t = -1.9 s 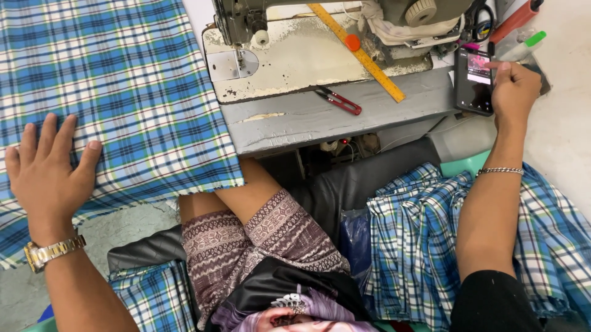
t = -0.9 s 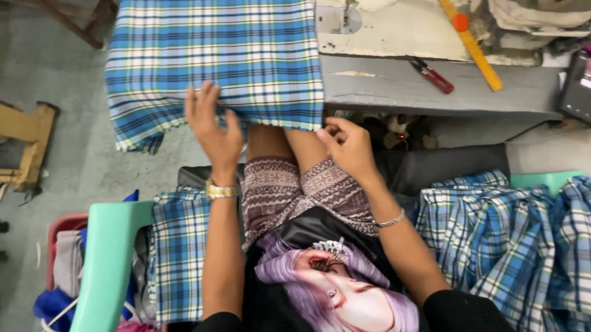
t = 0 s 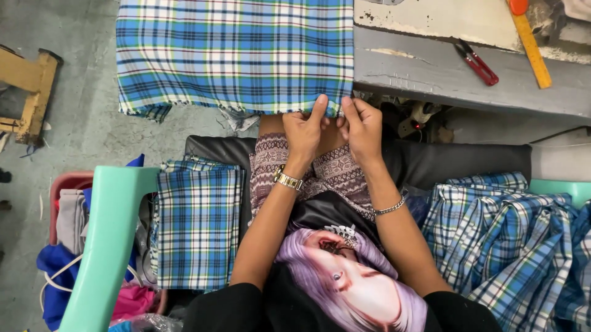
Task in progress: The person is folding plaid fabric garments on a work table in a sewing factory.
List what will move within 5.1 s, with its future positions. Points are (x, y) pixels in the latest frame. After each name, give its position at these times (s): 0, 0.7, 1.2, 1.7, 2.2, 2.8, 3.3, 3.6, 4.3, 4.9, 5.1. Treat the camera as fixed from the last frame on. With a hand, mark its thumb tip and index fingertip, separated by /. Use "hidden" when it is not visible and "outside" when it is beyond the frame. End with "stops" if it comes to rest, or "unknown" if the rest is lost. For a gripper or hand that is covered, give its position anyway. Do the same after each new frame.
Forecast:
blue plaid fabric panel: (236, 52) (244, 53) (258, 45) (260, 41) (264, 36) (276, 23) (279, 25) (270, 42) (227, 68) (229, 78) (238, 79)
left hand: (326, 98)/(329, 123) (272, 88)/(256, 106) (51, 83)/(58, 106) (56, 84)/(23, 75) (46, 79)/(24, 71) (162, 97)/(137, 76) (146, 108)/(135, 96) (120, 105)/(123, 114) outside/(25, 157) outside/(15, 137) (4, 102)/(18, 130)
right hand: (346, 98)/(339, 113) (346, 106)/(343, 118) (348, 104)/(348, 123) (349, 104)/(348, 124) (349, 105)/(348, 123) (346, 106)/(346, 125) (344, 107)/(344, 124) (365, 107)/(364, 120) (372, 130)/(371, 155) (367, 131)/(367, 157) (367, 131)/(368, 149)

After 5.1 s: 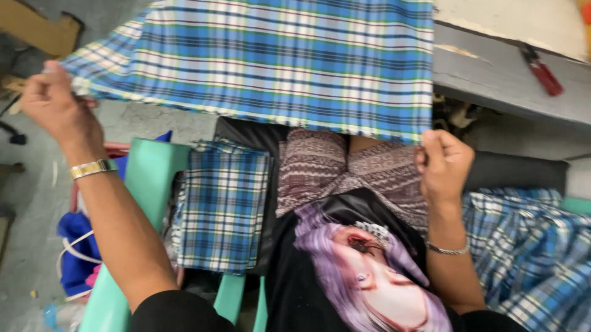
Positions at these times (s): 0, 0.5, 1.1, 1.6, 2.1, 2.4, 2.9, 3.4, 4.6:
blue plaid fabric panel: (277, 63) (294, 51) (295, 52) (291, 56) (291, 55) (288, 55) (284, 56) (283, 57) (259, 66)
left hand: (53, 63)/(64, 94) (91, 79)/(101, 94) (116, 95)/(119, 102) (117, 102)/(111, 87) (112, 100)/(121, 100) (100, 81)/(111, 112) (105, 91)/(110, 98) (107, 94)/(108, 99) (111, 93)/(106, 96)
right hand: (427, 131)/(424, 150) (432, 128)/(428, 145) (429, 126)/(424, 141) (429, 125)/(424, 146) (428, 125)/(424, 143) (428, 125)/(424, 144) (427, 125)/(425, 143) (429, 125)/(428, 146) (406, 122)/(416, 127)

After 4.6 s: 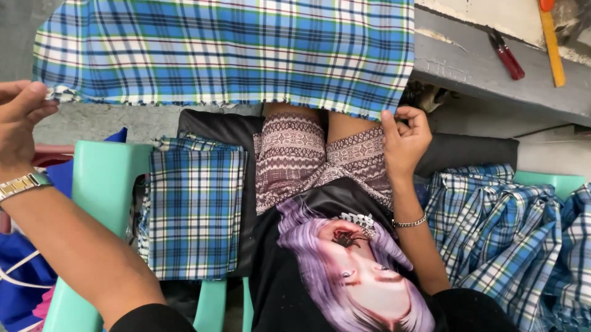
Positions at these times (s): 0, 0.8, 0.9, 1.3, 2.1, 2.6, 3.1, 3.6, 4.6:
blue plaid fabric panel: (231, 52) (228, 59) (229, 60) (225, 60) (231, 60) (271, 55) (262, 48) (262, 45) (273, 38)
left hand: (44, 83)/(36, 87) (13, 83)/(15, 82) (16, 83)/(15, 82) (15, 81)/(10, 85) (13, 73)/(11, 81) (20, 80)/(15, 77) (44, 99)/(40, 88) (43, 95)/(38, 82) (89, 75)/(81, 58)
right hand: (387, 111)/(396, 115) (402, 113)/(400, 134) (399, 115)/(398, 134) (397, 115)/(395, 133) (388, 117)/(397, 138) (389, 111)/(397, 135) (392, 109)/(395, 131) stops

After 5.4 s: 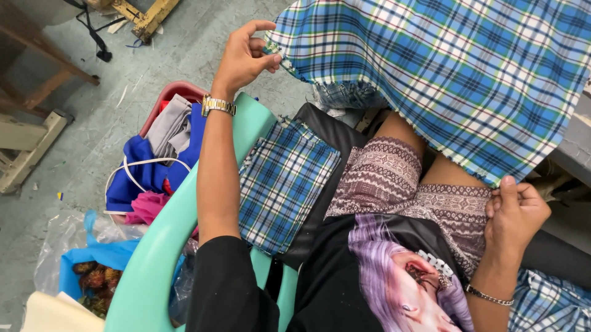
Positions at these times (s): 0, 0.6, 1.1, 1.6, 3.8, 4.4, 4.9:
blue plaid fabric panel: (443, 69) (453, 42) (433, 36) (469, 47) (475, 39) (500, 35) (493, 38)
left hand: (282, 56)/(276, 29) (258, 39)/(261, 36) (215, 40)/(212, 24) (469, 233)/(472, 225) (473, 184)/(454, 218) (481, 193)/(458, 222) (478, 193)/(459, 222)
right hand: (508, 174)/(500, 195) (506, 175)/(499, 195) (471, 173)/(467, 184) (489, 191)/(480, 207) outside outside outside

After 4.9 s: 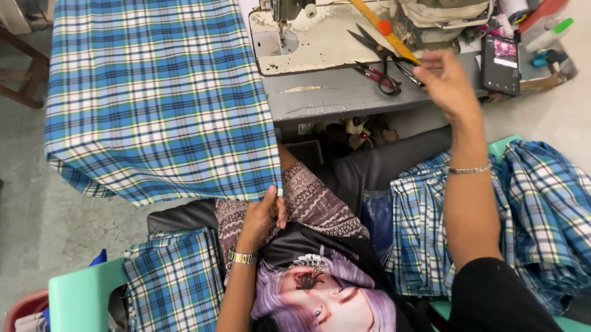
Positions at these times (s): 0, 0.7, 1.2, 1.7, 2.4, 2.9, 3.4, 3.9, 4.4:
blue plaid fabric panel: (162, 103) (169, 112) (170, 117) (169, 119) (167, 122) (167, 124) (164, 127) (168, 126) (162, 124)
right hand: (419, 67)/(426, 56) (562, 49)/(529, 41) (547, 51)/(517, 45) (552, 49)/(516, 45) (547, 51)/(520, 45) (553, 50)/(518, 43) (558, 46)/(515, 45) (561, 48)/(520, 41) (554, 52)/(543, 44)

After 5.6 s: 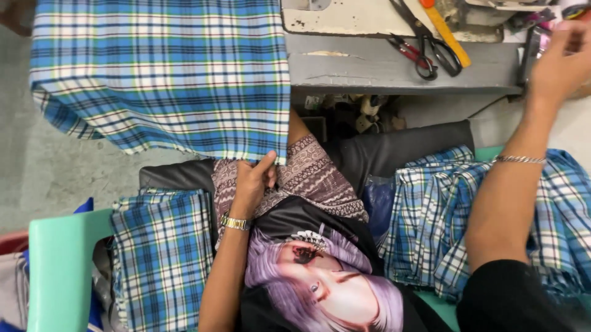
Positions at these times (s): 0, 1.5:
blue plaid fabric panel: (162, 76) (159, 64)
right hand: (564, 24)/(558, 26) outside

